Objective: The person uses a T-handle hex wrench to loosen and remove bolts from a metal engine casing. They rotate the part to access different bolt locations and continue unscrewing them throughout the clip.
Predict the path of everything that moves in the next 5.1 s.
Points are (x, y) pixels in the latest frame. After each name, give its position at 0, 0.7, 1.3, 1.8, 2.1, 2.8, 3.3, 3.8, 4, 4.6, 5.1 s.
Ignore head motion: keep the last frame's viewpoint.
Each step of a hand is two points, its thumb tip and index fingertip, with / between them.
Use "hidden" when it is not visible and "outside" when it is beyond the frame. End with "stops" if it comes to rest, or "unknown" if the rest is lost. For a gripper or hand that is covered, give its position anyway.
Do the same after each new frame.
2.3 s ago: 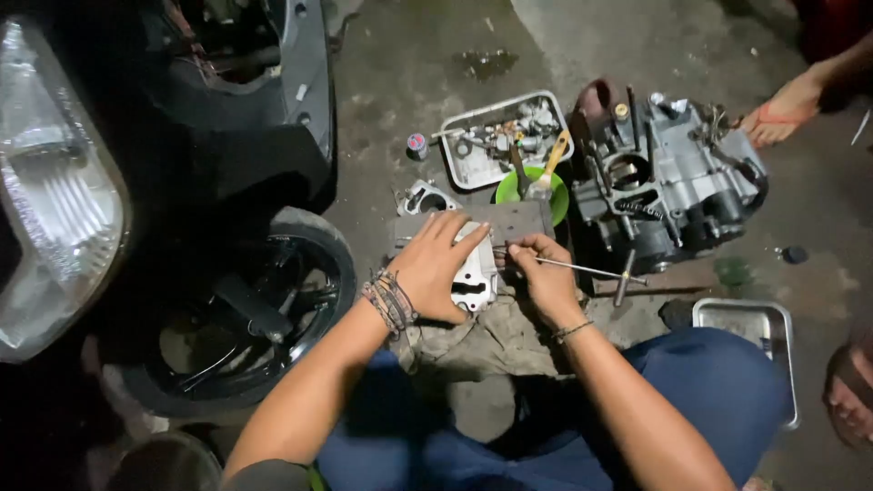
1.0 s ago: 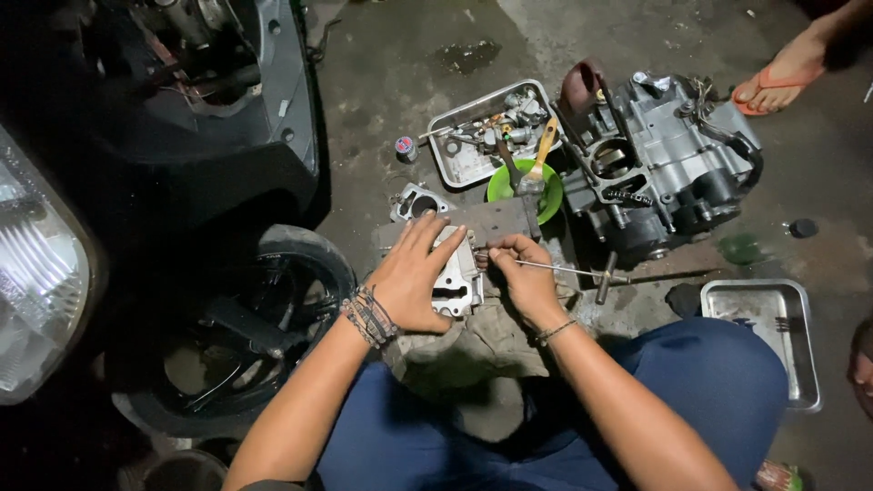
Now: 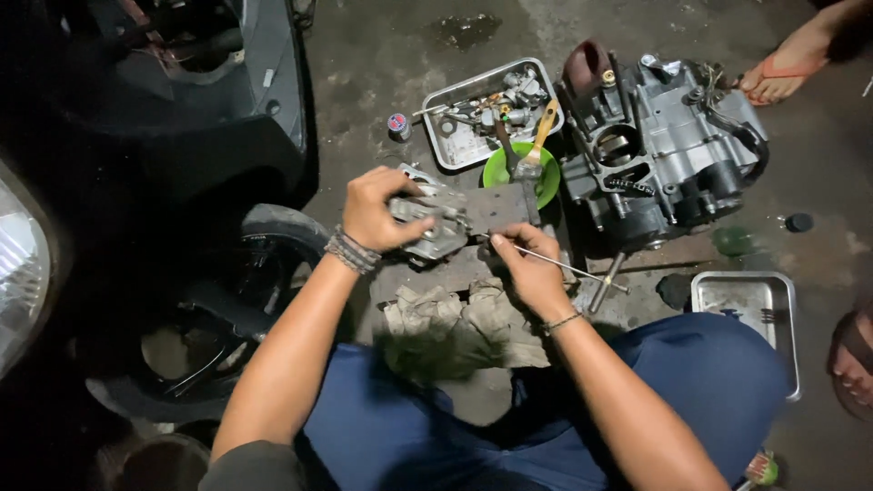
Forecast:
silver metal cylinder head: (432, 222) (419, 225) (410, 227) (413, 227) stops
T-handle wrench: (559, 263) (539, 260) (532, 251) (530, 256) (530, 257) (530, 262) (528, 265) (527, 266) (529, 265) (533, 264) (537, 257)
left hand: (437, 223)/(416, 199) (418, 216)/(398, 200) (420, 222)/(396, 202) (425, 223)/(400, 202) stops
right hand: (494, 241)/(495, 236) (477, 228)/(473, 219) (476, 226)/(476, 230) (475, 227)/(474, 231) (476, 227)/(475, 229) (475, 225)/(474, 227) (475, 229)/(475, 230) (476, 228)/(477, 232) (475, 231)/(477, 234) (475, 233)/(474, 237) (482, 235)/(481, 240)

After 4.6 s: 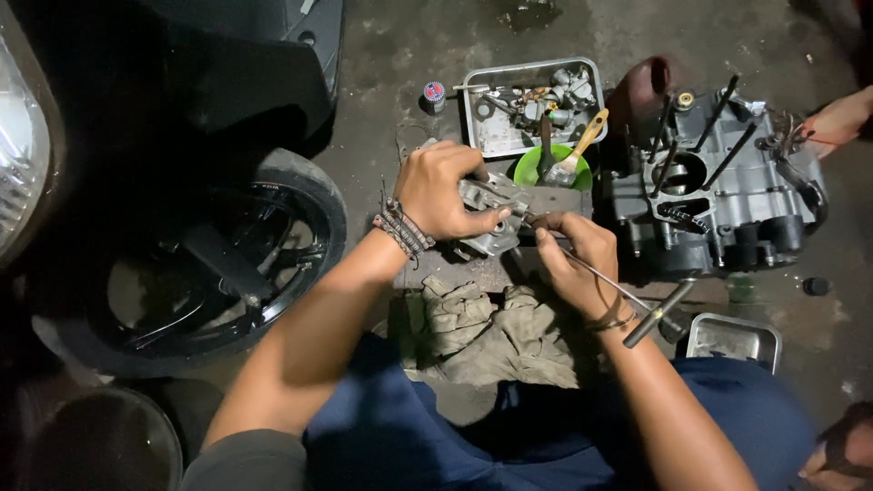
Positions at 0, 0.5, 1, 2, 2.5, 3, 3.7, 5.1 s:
T-handle wrench: (602, 277) (601, 269) (620, 263) (618, 261) (615, 268) (620, 262) (617, 267) (613, 262)

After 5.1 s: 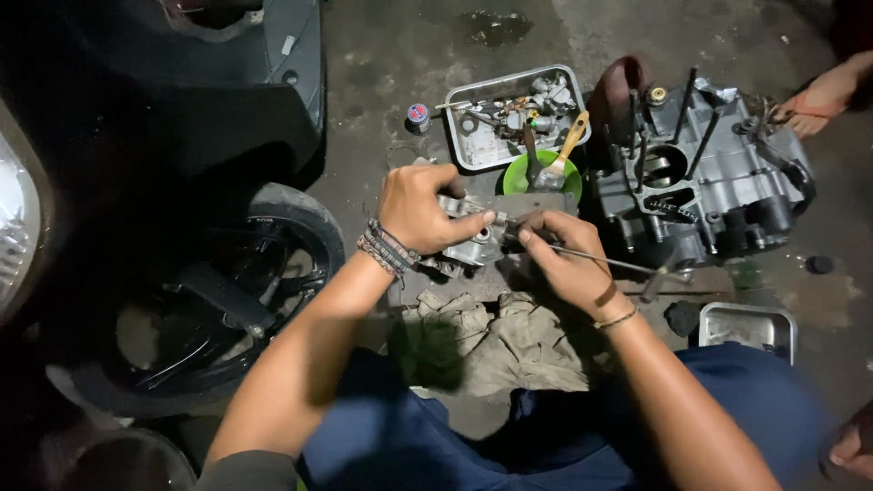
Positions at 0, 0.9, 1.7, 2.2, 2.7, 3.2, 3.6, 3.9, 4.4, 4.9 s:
silver metal cylinder head: (464, 229) (448, 243) (449, 242) (450, 240) (448, 236) (450, 241) (446, 240) stops
T-handle wrench: (600, 259) (582, 264) (570, 272) (566, 276) (567, 275) (562, 276) (559, 278) stops
left hand: (488, 219)/(453, 200) (464, 194)/(428, 208) (464, 183)/(425, 206) (467, 180)/(429, 205) (464, 175)/(423, 202) stops
right hand: (525, 233)/(524, 240) (511, 241)/(506, 254) (506, 234)/(502, 244) (504, 236)/(501, 240) (508, 237)/(505, 241) (502, 238)/(498, 240) stops

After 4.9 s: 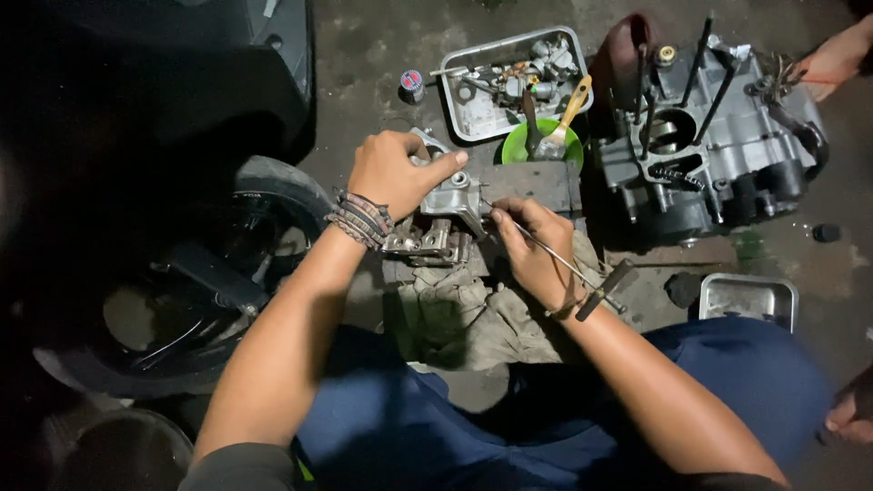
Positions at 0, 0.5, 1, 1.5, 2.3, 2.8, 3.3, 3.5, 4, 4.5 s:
silver metal cylinder head: (441, 215) (441, 215) (441, 217) (438, 213) (435, 214) (439, 209) (446, 201) (451, 210) (434, 236) (434, 240)
T-handle wrench: (558, 258) (562, 251) (571, 231) (575, 218) (570, 233) (574, 250) (574, 243) (586, 245) (571, 251) (566, 251)
left hand: (461, 154)/(417, 179) (460, 157)/(419, 176) (458, 158)/(419, 179) (457, 148)/(413, 180) (450, 152)/(415, 179) (450, 151)/(423, 155) (480, 211)/(446, 132) (479, 215)/(453, 153) (467, 225)/(450, 181) (473, 224)/(451, 186)
right hand: (498, 212)/(496, 211) (498, 209)/(496, 212) (500, 209)/(501, 214) (502, 206)/(497, 215) (503, 208)/(497, 208) (502, 213)/(496, 221) (506, 211)/(502, 217) (507, 218)/(501, 226) (498, 244)/(493, 255) (492, 237)/(491, 247)

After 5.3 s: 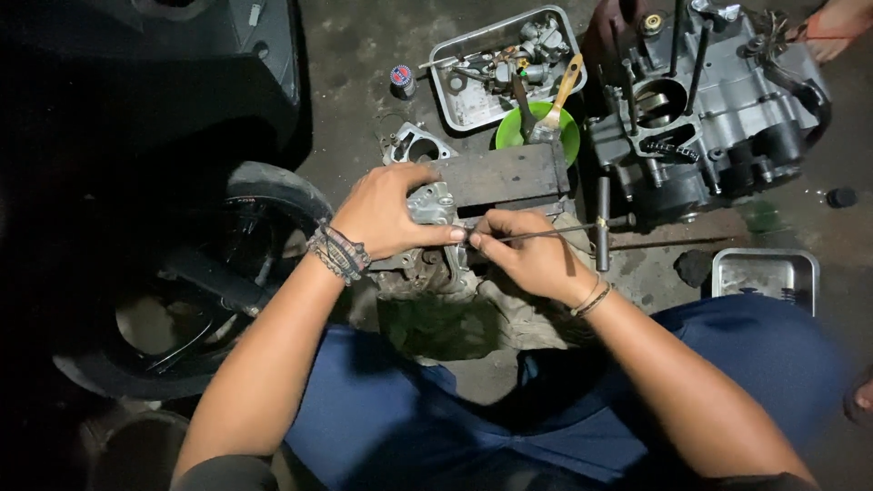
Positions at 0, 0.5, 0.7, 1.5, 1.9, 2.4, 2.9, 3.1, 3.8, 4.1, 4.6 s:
T-handle wrench: (548, 233) (540, 223) (541, 219) (542, 218) (544, 220) (539, 214) (540, 221) (541, 227) (547, 220) (549, 227) (536, 274)
left hand: (458, 236)/(436, 184) (458, 217)/(437, 184) (455, 205)/(437, 187) (443, 191)/(439, 192) (444, 187)/(438, 192) (446, 185)/(436, 196) (443, 188)/(436, 194) (438, 181)/(434, 191) (437, 174)/(435, 188) (435, 171)/(431, 182) (417, 160)/(399, 201)

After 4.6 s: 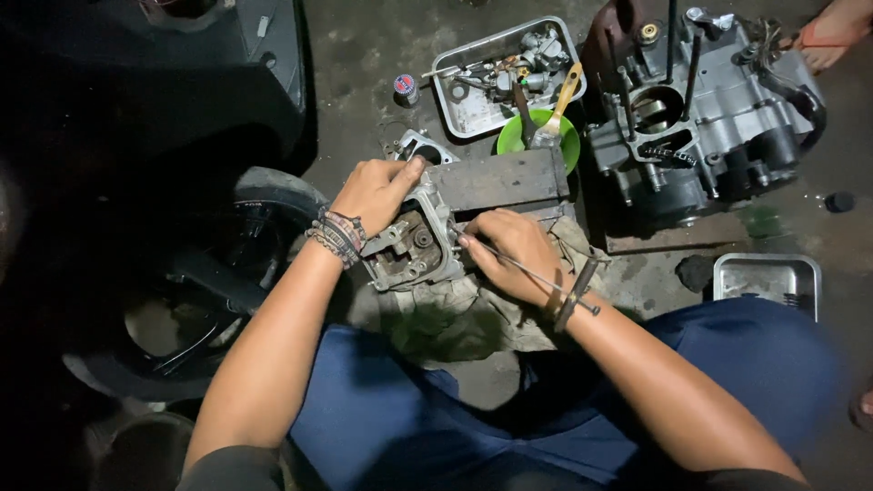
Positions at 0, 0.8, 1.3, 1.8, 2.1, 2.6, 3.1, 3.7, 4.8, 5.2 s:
T-handle wrench: (532, 274) (530, 262) (531, 260) (531, 262) (532, 256) (540, 248) (579, 248) (572, 257) (547, 249) (540, 246)
left hand: (416, 162)/(399, 203) (416, 158)/(399, 204) (419, 158)/(409, 200) (414, 153)/(414, 183) (414, 160)/(403, 178) (450, 277)/(412, 173) (449, 240)/(425, 183) (448, 224)/(425, 186) (427, 209)/(417, 180) (427, 206)/(417, 180)
right hand: (467, 241)/(472, 241) (468, 237)/(465, 233) (469, 232)/(470, 228) (468, 233)/(465, 230) (468, 230)/(465, 231) (476, 227)/(471, 230) (496, 230)/(490, 238) (491, 228)/(491, 240) (477, 215)/(478, 227) (477, 212)/(478, 226)

